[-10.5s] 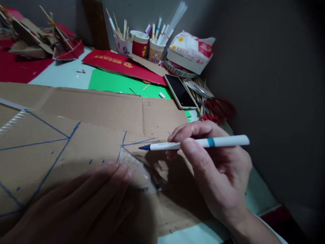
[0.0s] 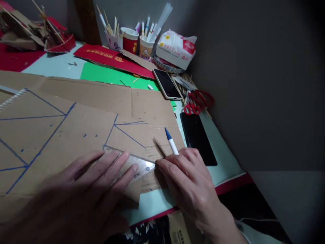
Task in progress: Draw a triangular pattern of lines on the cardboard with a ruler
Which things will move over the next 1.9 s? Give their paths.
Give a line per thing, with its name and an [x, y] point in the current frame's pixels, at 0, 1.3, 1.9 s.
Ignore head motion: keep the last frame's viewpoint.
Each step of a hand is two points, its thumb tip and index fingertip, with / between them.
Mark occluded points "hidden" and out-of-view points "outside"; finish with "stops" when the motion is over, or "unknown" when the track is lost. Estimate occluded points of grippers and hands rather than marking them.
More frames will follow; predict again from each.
white marker pen with blue tip: [173, 146] [182, 141] [195, 156]
clear plastic triangle ruler: [131, 167] [139, 150] [134, 150]
right hand: [166, 167]/[156, 166] [172, 156]/[165, 166] [172, 164]/[174, 143]

